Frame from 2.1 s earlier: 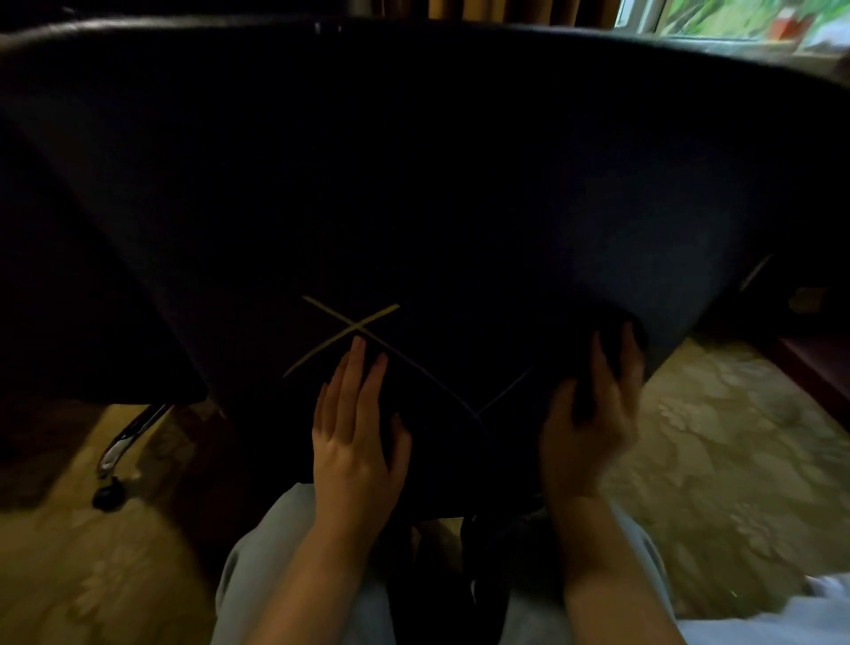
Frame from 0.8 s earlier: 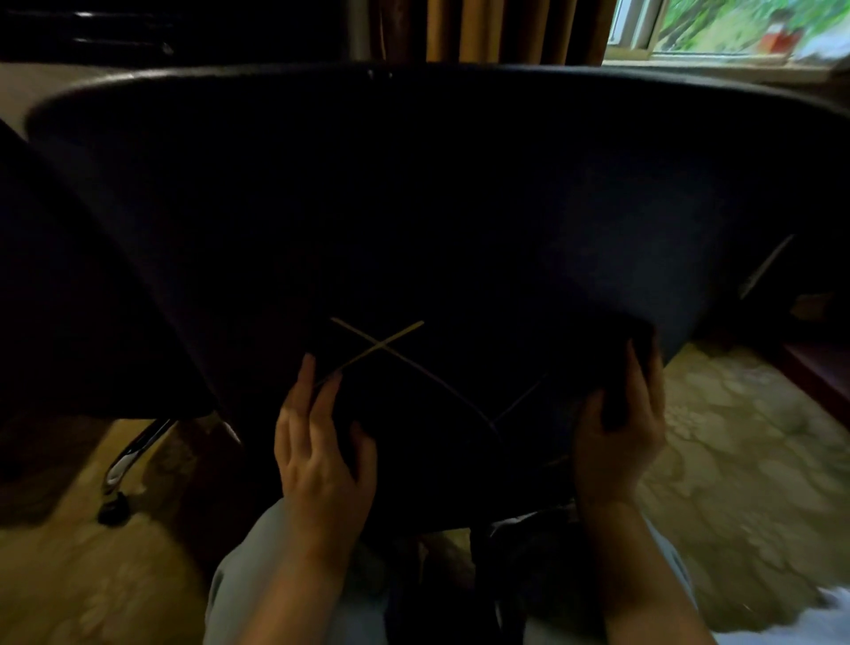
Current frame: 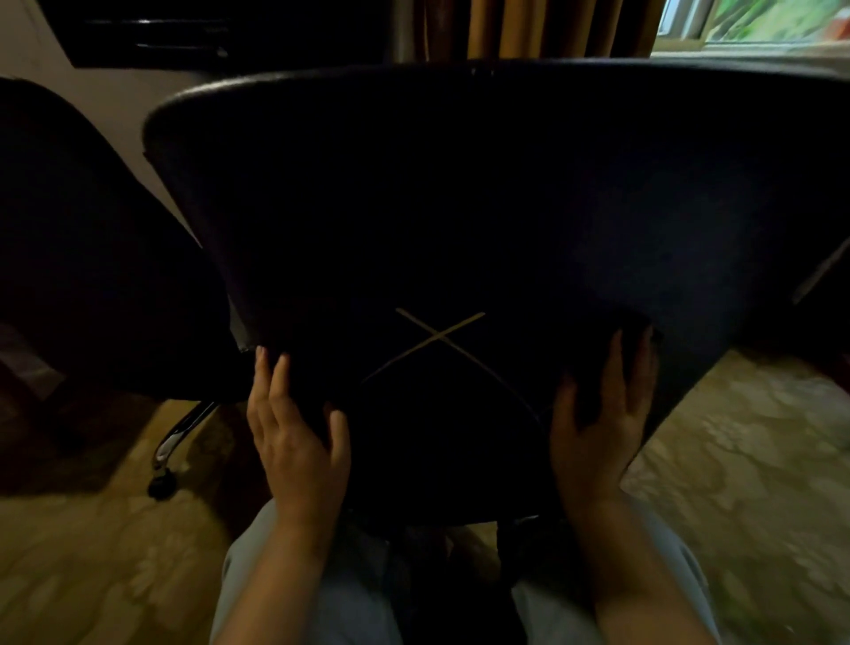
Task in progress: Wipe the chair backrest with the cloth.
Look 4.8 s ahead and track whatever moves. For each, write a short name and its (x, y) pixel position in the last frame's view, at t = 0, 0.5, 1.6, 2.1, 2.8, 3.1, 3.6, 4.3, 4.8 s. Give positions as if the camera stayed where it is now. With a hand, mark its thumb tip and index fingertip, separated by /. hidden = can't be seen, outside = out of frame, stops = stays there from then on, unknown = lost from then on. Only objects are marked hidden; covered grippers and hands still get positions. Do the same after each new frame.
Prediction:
black cloth: (614, 359) (602, 355) (517, 347) (583, 328) (592, 334) (474, 379) (561, 353) (565, 347) (532, 331)
black swivel office chair: (478, 279) (481, 282) (517, 288) (517, 291) (520, 290) (515, 291) (521, 294) (523, 293) (526, 306)
left hand: (332, 401)/(280, 355) (300, 387)/(267, 360) (367, 412)/(355, 398) (367, 410)/(357, 399) (368, 414)/(360, 398) (367, 412)/(357, 398) (368, 412)/(361, 398) stops
right hand: (574, 367)/(618, 333) (569, 381)/(588, 337) (480, 370)/(470, 333) (570, 360)/(581, 320) (577, 365)/(597, 323) (452, 400)/(436, 369) (546, 377)/(553, 341) (548, 371)/(557, 333) (496, 364)/(509, 316)

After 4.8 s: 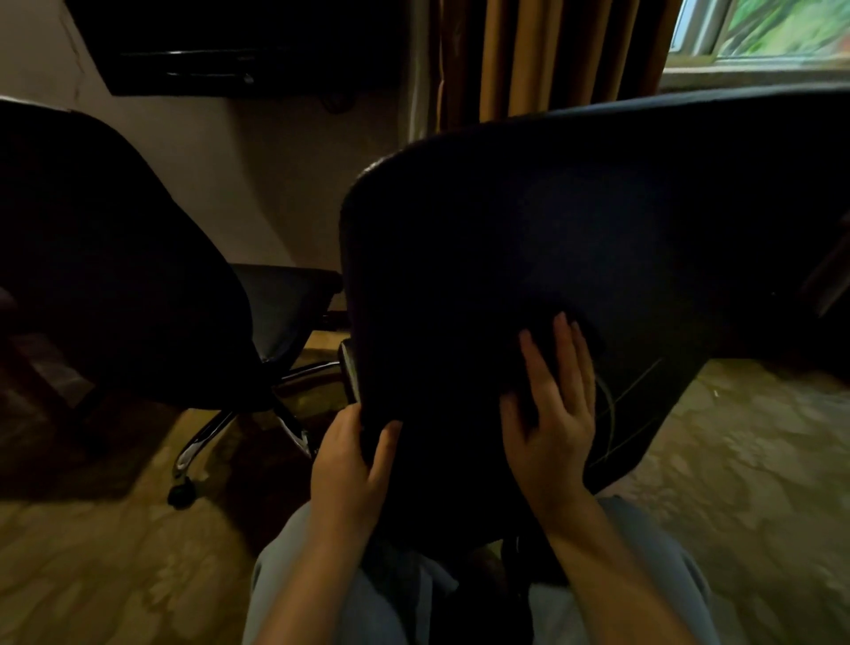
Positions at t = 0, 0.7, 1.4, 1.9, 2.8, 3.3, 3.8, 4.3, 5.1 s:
black cloth: (551, 343) (493, 319) (408, 321) (381, 436) (492, 347) (500, 362) (446, 426) (402, 394) (368, 411)
black swivel office chair: (545, 319) (560, 341) (565, 342) (560, 342) (559, 335) (559, 338) (559, 340) (553, 337) (539, 324)
left hand: (393, 423)/(387, 405) (352, 432)/(368, 420) (325, 431)/(361, 417) (314, 435)/(360, 422) (353, 445)/(362, 421) (348, 444)/(359, 420) (343, 439)/(353, 414) (340, 437)/(353, 416) (332, 433)/(349, 415)
right hand: (516, 375)/(529, 329) (476, 324)/(460, 288) (394, 338)/(384, 295) (386, 463)/(363, 438) (476, 357)/(457, 328) (492, 367)/(465, 348) (434, 466)/(418, 444) (405, 417)/(378, 385) (381, 444)/(358, 415)

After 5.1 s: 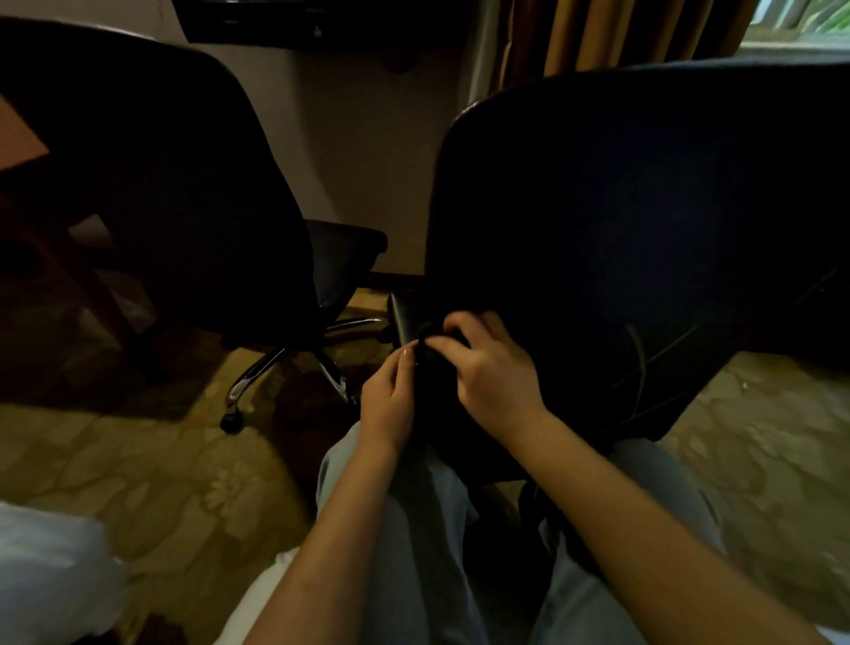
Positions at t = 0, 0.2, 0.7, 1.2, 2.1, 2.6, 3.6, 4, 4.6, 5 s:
black cloth: (445, 335) (453, 323) (424, 317) (442, 261) (520, 354) (612, 337) (560, 359) (675, 350) (735, 352) (622, 352)
black swivel office chair: (604, 273) (605, 269) (605, 271) (612, 269) (598, 267) (589, 262) (576, 251) (578, 253) (575, 253) (565, 252)
left hand: (408, 354)/(423, 341) (409, 351)/(427, 341) (401, 358)/(428, 360) (401, 354)/(427, 343) (475, 390)/(474, 341) (464, 378)/(460, 331) (519, 381)/(523, 328) (509, 379)/(517, 325) (498, 376)/(508, 322) (504, 376)/(505, 323)
right hand: (454, 364)/(436, 338) (461, 351)/(440, 322) (431, 365)/(415, 335) (460, 290)/(440, 258) (516, 364)/(504, 349) (614, 342)/(603, 313) (554, 361)/(542, 345) (673, 362)/(669, 330) (724, 364)/(743, 331) (616, 354)/(601, 331)

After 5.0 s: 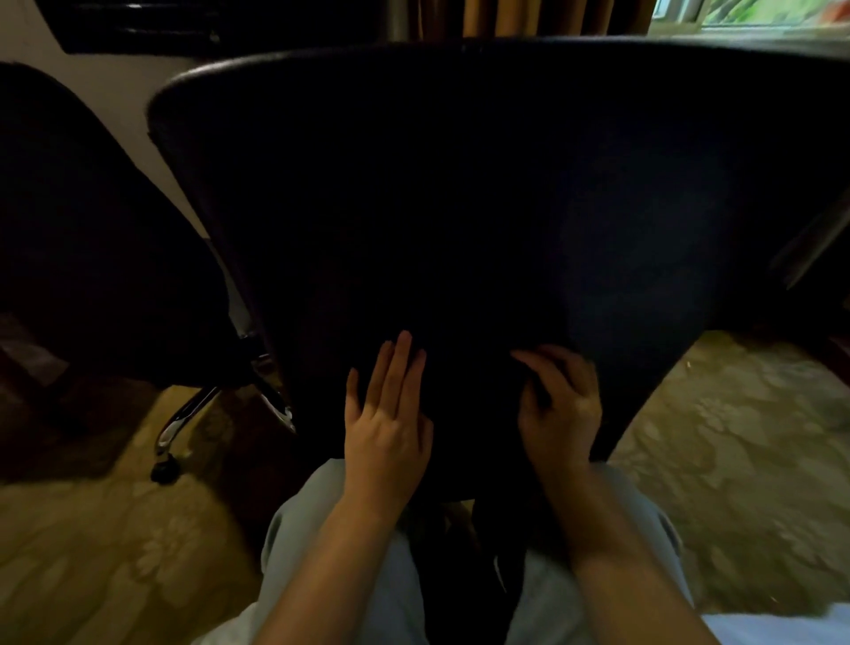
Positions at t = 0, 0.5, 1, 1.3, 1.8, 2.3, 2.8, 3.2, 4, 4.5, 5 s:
black cloth: (542, 370) (584, 364) (648, 345) (567, 355) (510, 332) (548, 251) (450, 337) (396, 321) (332, 375) (415, 272) (535, 298)
black swivel office chair: (471, 266) (472, 266) (478, 269) (474, 274) (476, 280) (481, 284) (481, 290) stops
left hand: (420, 410)/(415, 351) (423, 410)/(416, 350) (420, 410)/(415, 349) (420, 411)/(413, 349) (420, 412)/(412, 349) (383, 413)/(370, 352) (334, 407)/(310, 359) (333, 410)/(310, 359) (326, 416)/(293, 361) (352, 409)/(324, 355) (394, 411)/(375, 354)
right hand: (536, 373)/(519, 348) (571, 375)/(574, 346) (635, 369)/(655, 334) (560, 363)/(560, 326) (505, 341)/(490, 308) (536, 255)/(527, 212) (438, 351)/(419, 326) (384, 342)/(373, 313) (333, 397)/(319, 383) (410, 276)/(395, 265) (543, 287)/(512, 281)

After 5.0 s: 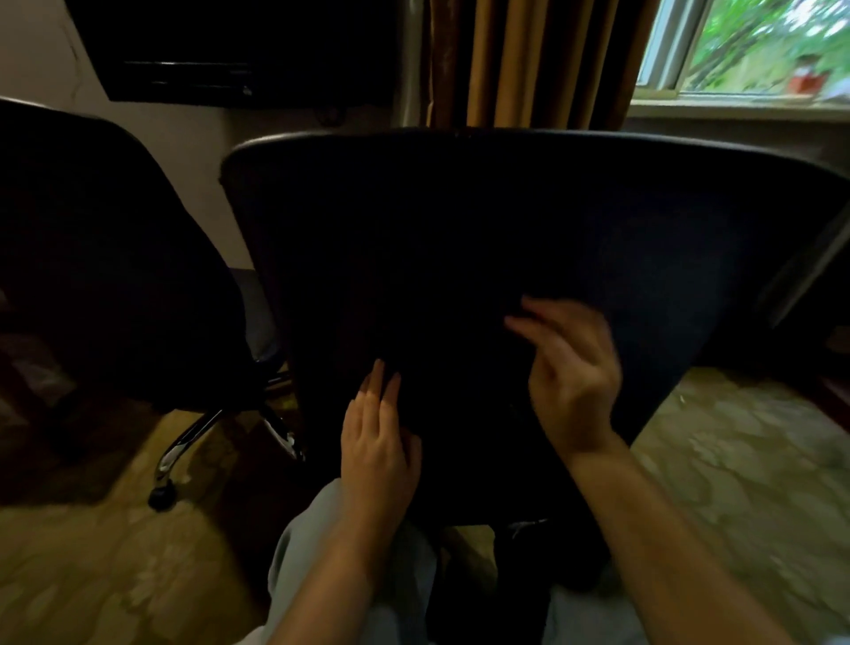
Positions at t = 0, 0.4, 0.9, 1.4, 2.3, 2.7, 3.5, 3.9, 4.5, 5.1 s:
black cloth: (539, 326) (568, 401) (603, 356) (669, 319) (643, 381) (714, 359) (656, 430) (675, 415) (567, 411) (603, 402)
black swivel office chair: (485, 319) (488, 314) (466, 312) (458, 317) (462, 309) (464, 311) (473, 312) (474, 314) (480, 310) (482, 312)
left hand: (409, 427)/(393, 375) (440, 429)/(425, 371) (412, 419)/(391, 361) (435, 425)/(417, 377) (458, 425)/(441, 374) (460, 435)/(450, 380) (457, 438)/(455, 385) (452, 441)/(454, 390) (429, 427)/(408, 378) (430, 433)/(408, 379)
right hand: (546, 317)/(519, 311) (571, 407)/(546, 398) (605, 348)/(579, 338) (656, 312)/(631, 298) (644, 390)/(624, 368) (706, 358)/(692, 341) (650, 439)/(643, 416) (667, 412)/(678, 394) (549, 406)/(553, 394) (584, 406)/(593, 391)

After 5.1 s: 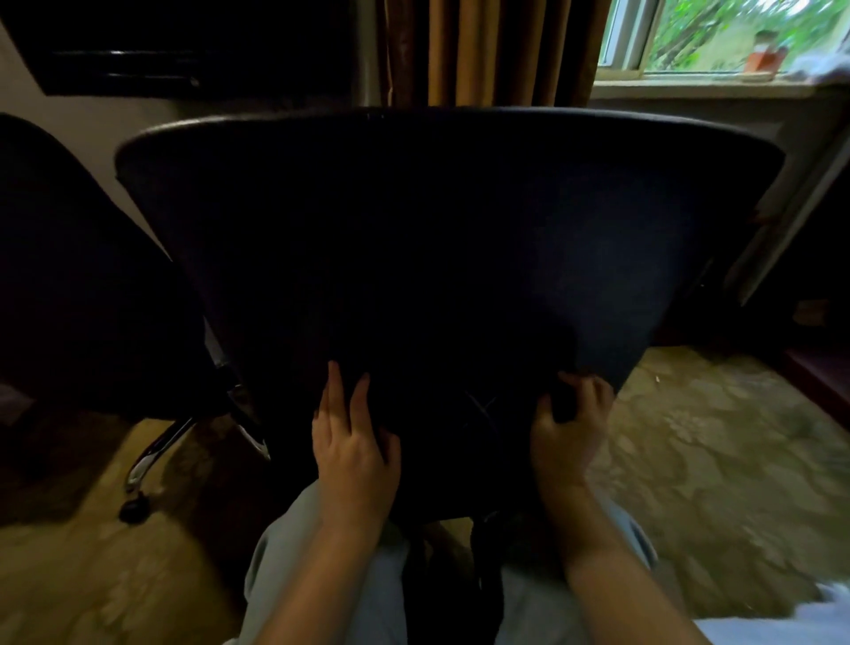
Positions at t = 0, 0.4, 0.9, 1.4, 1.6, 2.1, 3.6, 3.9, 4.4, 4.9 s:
black cloth: (564, 392) (580, 396) (519, 402) (547, 393) (507, 402) (540, 393) (468, 410) (564, 389) (475, 410) (522, 400)
left hand: (389, 433)/(363, 379) (378, 428)/(353, 377) (380, 428)/(357, 379) (387, 429)/(358, 379) (377, 428)/(352, 381) (368, 423)/(335, 379) (405, 437)/(389, 380) (376, 427)/(353, 377) (368, 421)/(333, 365) (406, 434)/(388, 373)
right hand: (545, 397)/(554, 381) (563, 394)/(572, 377) (503, 400)/(504, 382) (534, 392)/(538, 374) (493, 402)/(487, 381) (527, 394)/(526, 370) (460, 411)/(447, 390) (554, 391)/(562, 367) (465, 412)/(449, 390) (513, 395)/(511, 372)

